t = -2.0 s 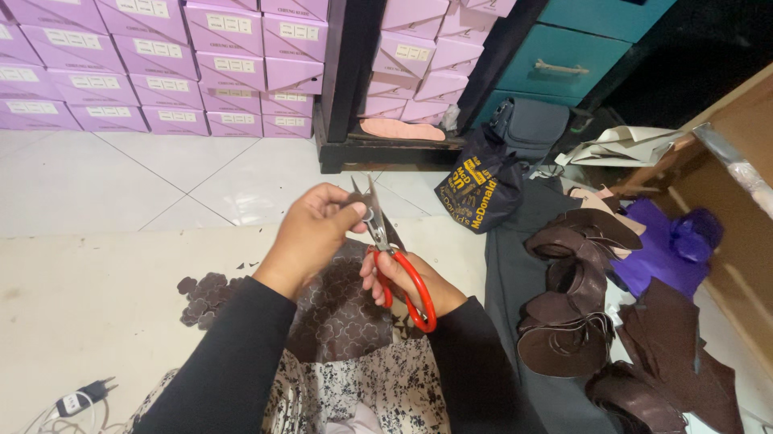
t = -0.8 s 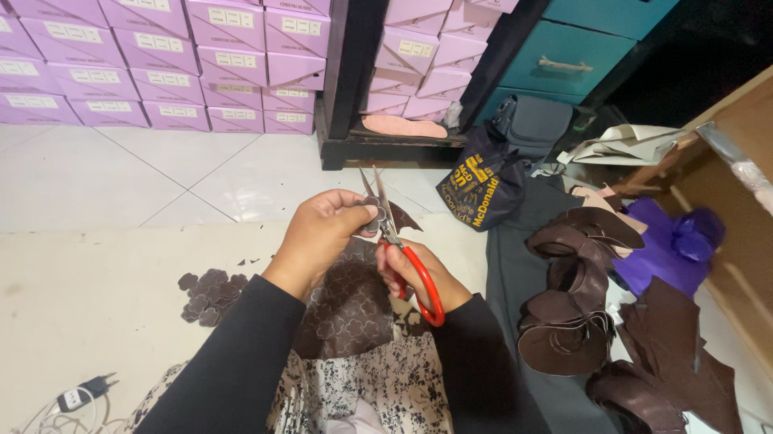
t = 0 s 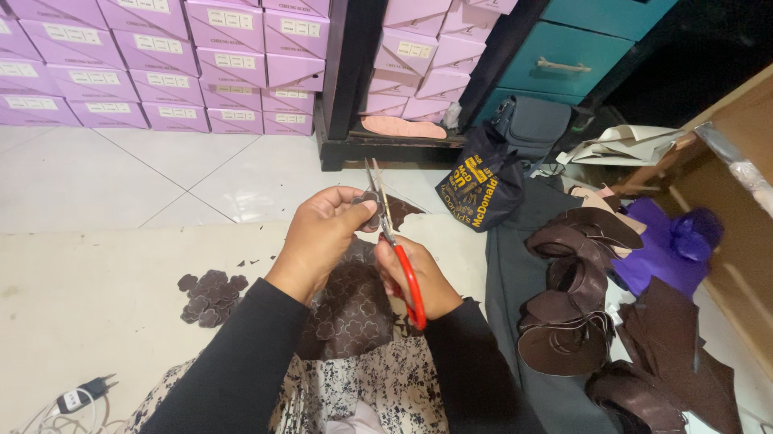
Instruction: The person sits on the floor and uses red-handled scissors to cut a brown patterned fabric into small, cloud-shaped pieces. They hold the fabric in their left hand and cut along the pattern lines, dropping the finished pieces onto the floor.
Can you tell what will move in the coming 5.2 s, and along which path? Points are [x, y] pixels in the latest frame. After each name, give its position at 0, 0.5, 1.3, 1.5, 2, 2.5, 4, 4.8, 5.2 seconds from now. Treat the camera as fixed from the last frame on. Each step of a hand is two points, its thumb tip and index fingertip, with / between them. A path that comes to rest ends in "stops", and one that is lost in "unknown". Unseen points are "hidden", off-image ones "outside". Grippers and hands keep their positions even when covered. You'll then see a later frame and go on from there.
red-handled scissors: [391, 241] [392, 244] [392, 244] [392, 245] [393, 249] [391, 249] [387, 260] stops
small brown patterned fabric piece: [371, 210] [377, 214] [376, 213] [373, 214] [373, 216] [363, 206] [346, 222] stops
left hand: [371, 204]/[374, 202] [374, 208]/[375, 209] [370, 206]/[377, 209] [367, 207]/[375, 214] [368, 212]/[374, 214] [368, 210]/[366, 202] [353, 232]/[322, 212] [350, 237]/[325, 217] [350, 220]/[338, 209]
right hand: [381, 239]/[380, 264] [387, 248]/[373, 266] [385, 251]/[375, 265] [383, 255]/[375, 267] [392, 260]/[373, 269] [377, 258]/[372, 266] [376, 272]/[380, 283] [372, 280]/[386, 289] [377, 273]/[380, 281]

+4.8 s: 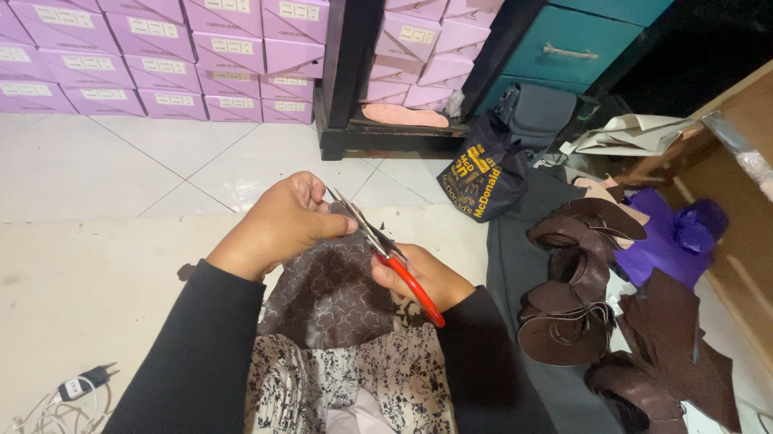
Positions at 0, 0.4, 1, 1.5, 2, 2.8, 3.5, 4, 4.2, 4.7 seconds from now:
red-handled scissors: [386, 254] [390, 249] [393, 240] [395, 237] [387, 244] [394, 241] stops
small brown patterned fabric piece: [343, 213] [347, 210] [366, 209] [369, 207] [338, 175] [374, 207] [372, 204] [370, 203] [368, 205] [364, 207]
left hand: [351, 227]/[325, 207] [351, 210]/[338, 199] [370, 206]/[366, 206] [373, 201]/[371, 201] [328, 169]/[327, 168] [366, 204]/[365, 210] [369, 198]/[369, 204] [369, 197]/[369, 200] [364, 199]/[365, 202] [360, 198]/[362, 204]
right hand: [373, 271]/[387, 279] [378, 264]/[381, 271] [385, 250]/[378, 263] [383, 238]/[390, 267] [387, 245]/[377, 281] [401, 245]/[384, 277] [388, 240]/[397, 266] [385, 241]/[396, 267] [384, 244]/[393, 268] [388, 247]/[395, 272]

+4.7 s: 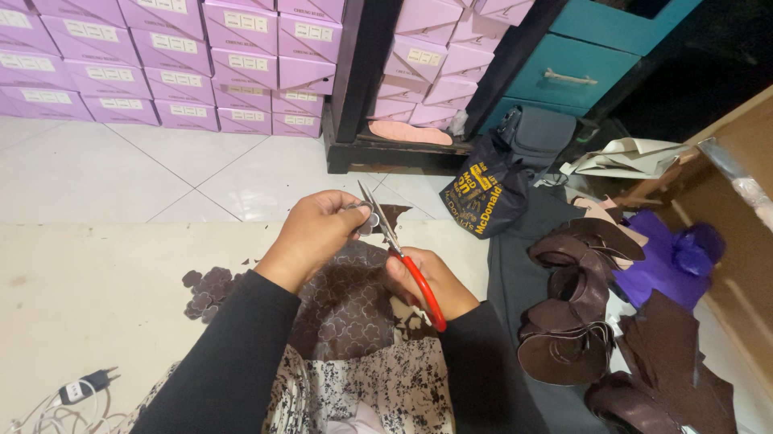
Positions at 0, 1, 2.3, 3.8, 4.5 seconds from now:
red-handled scissors: [400, 253] [395, 255] [426, 237] [444, 243] [466, 175]
larger brown patterned fabric piece: hidden hidden hidden [347, 255] [401, 202]
left hand: [367, 210]/[368, 216] [360, 206]/[364, 209] [231, 251]/[217, 252] [358, 248]/[354, 248] [393, 207]/[404, 211]
right hand: [393, 258]/[399, 283] [384, 258]/[397, 284] [410, 238]/[418, 266] [426, 251]/[436, 273] [421, 187]/[433, 188]

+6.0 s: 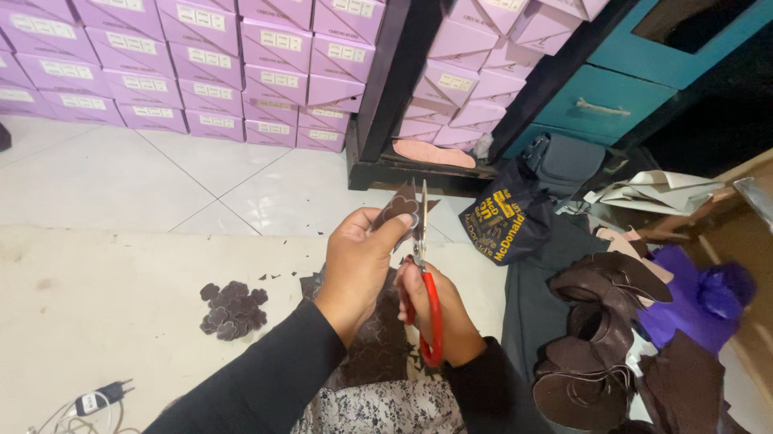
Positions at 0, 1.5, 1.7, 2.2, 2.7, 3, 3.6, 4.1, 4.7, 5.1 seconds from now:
larger brown patterned fabric piece: [401, 215] [391, 213] [387, 213] [383, 215] [393, 221] [393, 221] [388, 219] [398, 228] stops
left hand: [404, 218]/[401, 221] [394, 216]/[389, 217] [391, 215]/[387, 216] [385, 219]/[380, 219] [399, 227]/[395, 221] [399, 226]/[394, 220] [394, 221]/[392, 217] [400, 230]/[399, 225] [406, 226]/[399, 227] [406, 226]/[399, 227]
right hand: [412, 267]/[397, 287] [409, 274]/[409, 296] [407, 276]/[409, 297] [402, 280]/[409, 302] [406, 282]/[405, 292] [411, 278]/[409, 296] [403, 284]/[406, 297] [419, 280]/[412, 300] [419, 270]/[416, 295] [417, 269]/[413, 293]

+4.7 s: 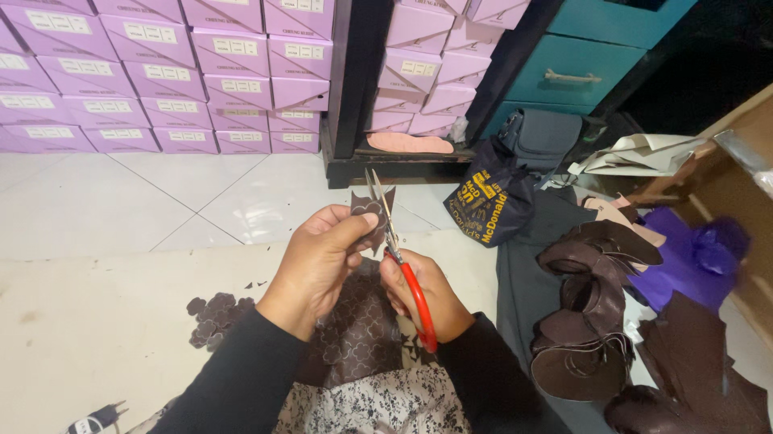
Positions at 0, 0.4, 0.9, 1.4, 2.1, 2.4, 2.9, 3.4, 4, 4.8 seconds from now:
larger brown patterned fabric piece: [368, 219] [368, 220] [360, 222] [360, 227] [350, 230] [344, 218] [350, 219] [349, 221] [350, 217] [344, 217]
right hand: [386, 259]/[388, 285] [385, 259]/[386, 284] [384, 265]/[383, 287] [384, 269]/[386, 291] [382, 272]/[390, 298] [386, 267]/[389, 290] [384, 271]/[384, 289] [381, 275]/[383, 289] [380, 264]/[383, 291] [376, 274]/[387, 297]

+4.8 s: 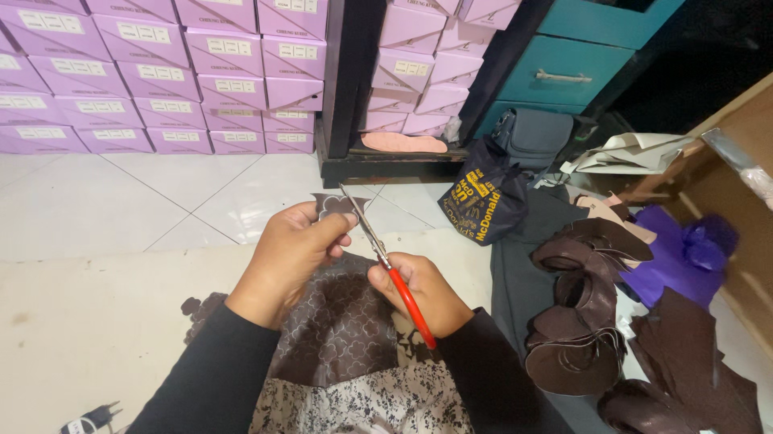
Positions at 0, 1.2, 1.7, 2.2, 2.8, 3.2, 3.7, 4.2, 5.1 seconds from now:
larger brown patterned fabric piece: [338, 213] [340, 217] [342, 221] [347, 228] [352, 228] [361, 227] [361, 227] [352, 228] [344, 222]
left hand: [350, 219]/[352, 224] [352, 227]/[357, 228] [354, 231]/[359, 232] [356, 230]/[360, 233] [362, 227]/[365, 227] [370, 220]/[370, 225] [368, 221]/[371, 222] [357, 222]/[358, 224] [353, 213]/[359, 217]
right hand: [371, 270]/[382, 292] [372, 277]/[370, 291] [373, 275]/[374, 292] [377, 278]/[382, 298] [382, 271]/[382, 291] [384, 258]/[387, 284] [380, 259]/[380, 283] [380, 267]/[382, 288] [374, 267]/[382, 292]

